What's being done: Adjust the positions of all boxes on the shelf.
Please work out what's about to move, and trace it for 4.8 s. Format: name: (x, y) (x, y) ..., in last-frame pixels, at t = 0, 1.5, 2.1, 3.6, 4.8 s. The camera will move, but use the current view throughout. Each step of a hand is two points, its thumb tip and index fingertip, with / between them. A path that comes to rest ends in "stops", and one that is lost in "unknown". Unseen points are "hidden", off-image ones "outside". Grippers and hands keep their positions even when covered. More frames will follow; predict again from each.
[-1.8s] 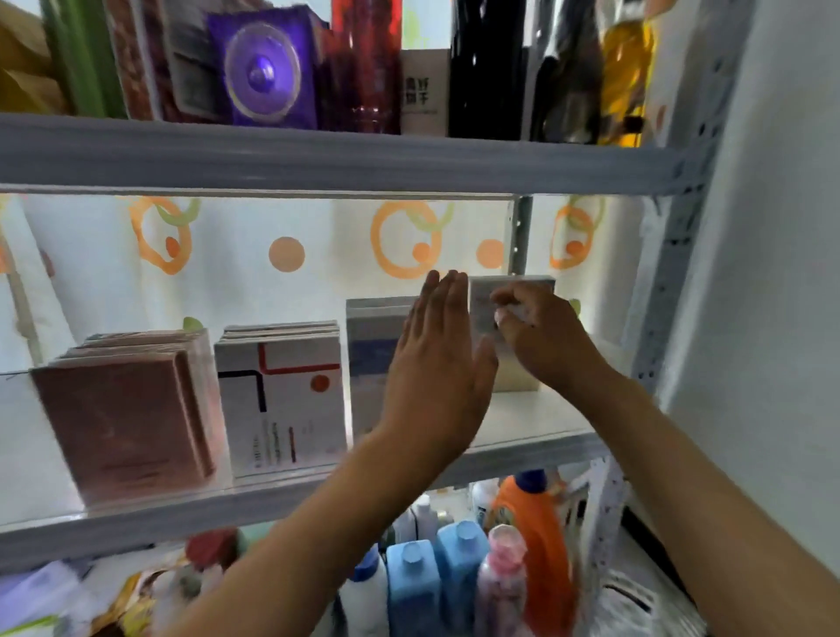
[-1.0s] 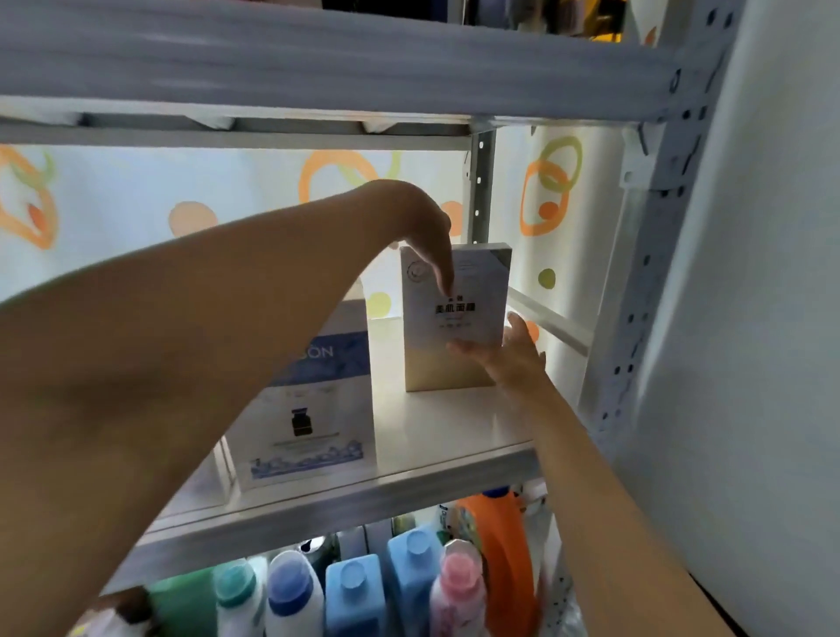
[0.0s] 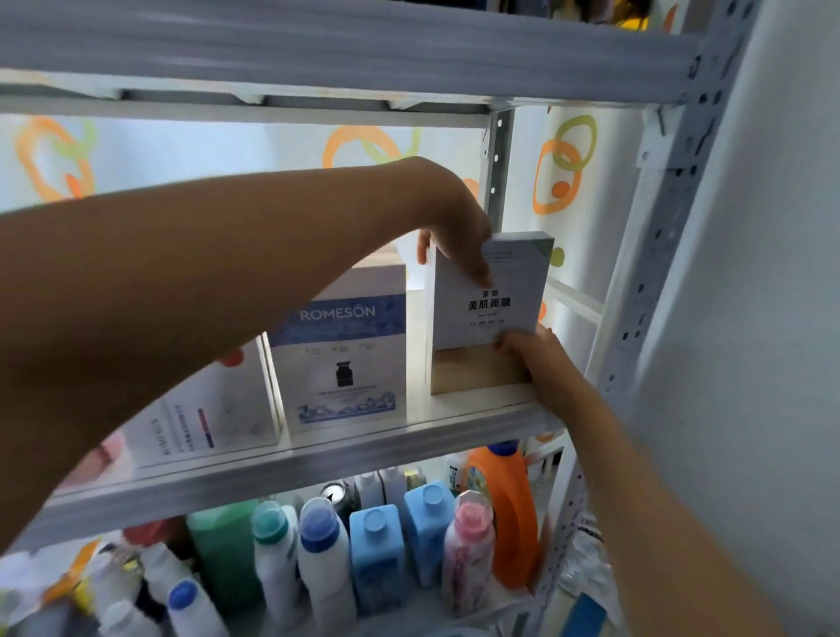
gray and gold face mask box: (487, 315) (470, 325) (479, 327) stops
left hand: (492, 283)/(471, 263) (478, 276)/(455, 257) (494, 273)/(466, 256) (497, 296)/(472, 254) (365, 313)/(363, 273)
right hand: (500, 345)/(489, 331) (488, 352)/(478, 339) (503, 348)/(489, 342) (497, 363)/(491, 341) (371, 441)/(378, 400)

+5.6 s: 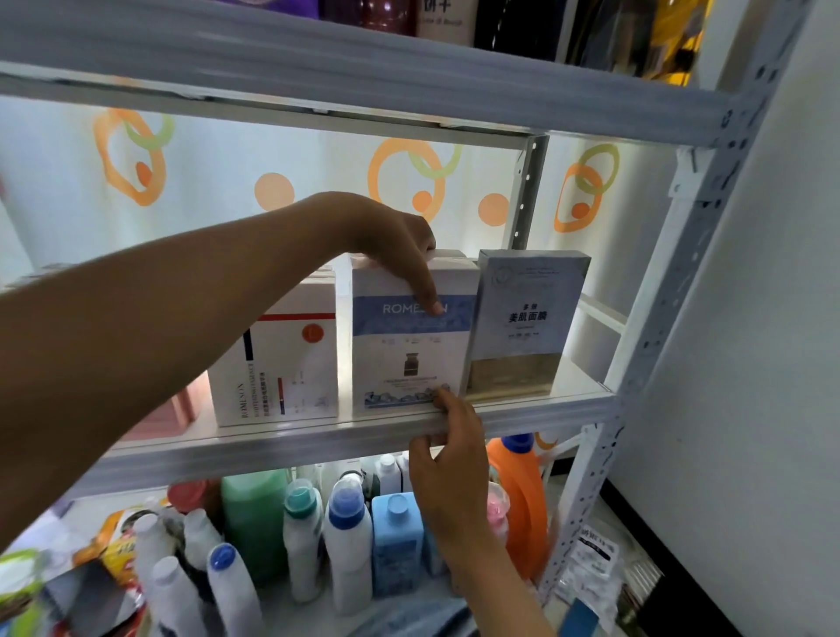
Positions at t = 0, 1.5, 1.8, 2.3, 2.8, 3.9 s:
left hand: (439, 311)/(427, 280) (286, 316)/(293, 220) (287, 329)/(281, 294) (298, 333)/(289, 299) (299, 316)/(305, 251) (275, 325)/(289, 257)
right hand: (420, 431)/(433, 388) (298, 423)/(291, 418) (293, 422)/(282, 414) (290, 421)/(285, 415) (284, 424)/(278, 414) (213, 401)/(195, 396)

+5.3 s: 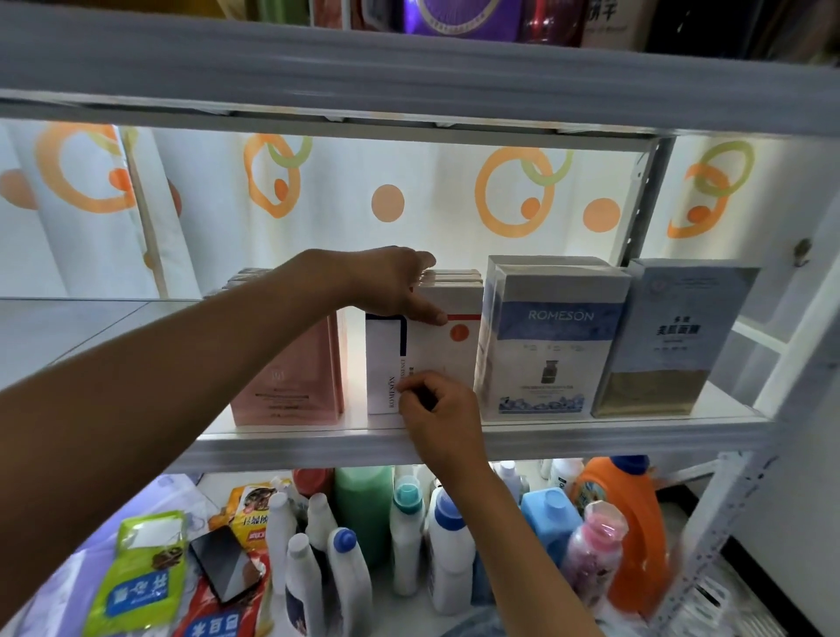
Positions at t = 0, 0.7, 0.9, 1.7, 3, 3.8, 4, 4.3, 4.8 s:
left hand: (449, 321)/(422, 291) (463, 319)/(438, 288) (462, 319)/(440, 288) (445, 323)/(437, 283) (582, 311)/(571, 243) (569, 321)/(561, 254) (565, 319)/(558, 251) (562, 317)/(553, 252) (576, 296)/(560, 216)
right hand: (405, 388)/(392, 384) (415, 387)/(400, 385) (416, 386)/(401, 384) (411, 386)/(396, 382) (517, 399)/(506, 393) (533, 382)/(542, 385) (528, 380)/(537, 384) (526, 379)/(535, 383) (522, 381)/(528, 380)

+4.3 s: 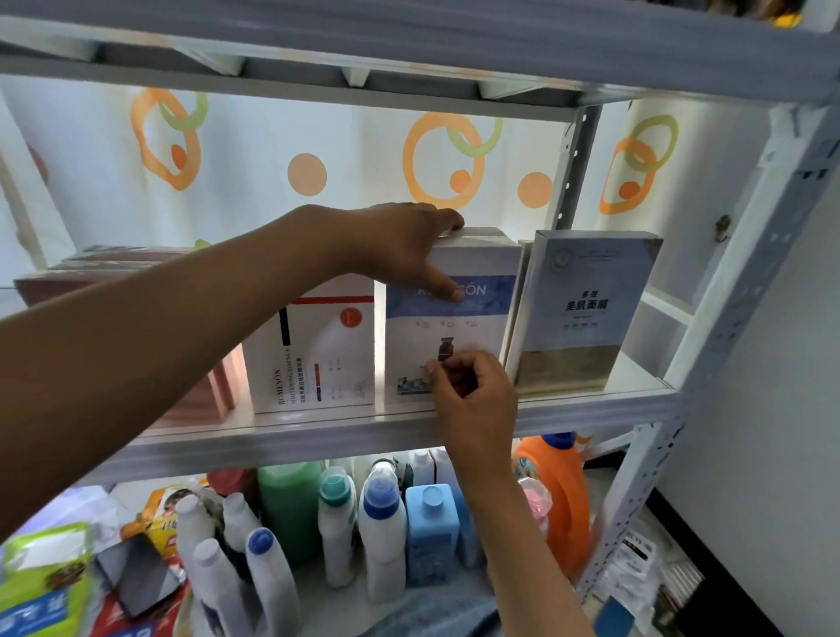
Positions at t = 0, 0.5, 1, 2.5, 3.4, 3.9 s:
pink boxes: (199, 393) (199, 393) (199, 393) (155, 349) stops
left hand: (466, 295)/(463, 224) (473, 271)/(462, 183) (349, 237)/(343, 164) (177, 313)/(188, 259) (177, 300)/(186, 219) (177, 296)/(169, 202)
right hand: (434, 363)/(443, 367) (428, 366)/(433, 364) (330, 359)/(332, 360) (163, 417)/(161, 401) (173, 420)/(168, 406) (171, 417)/(168, 403)

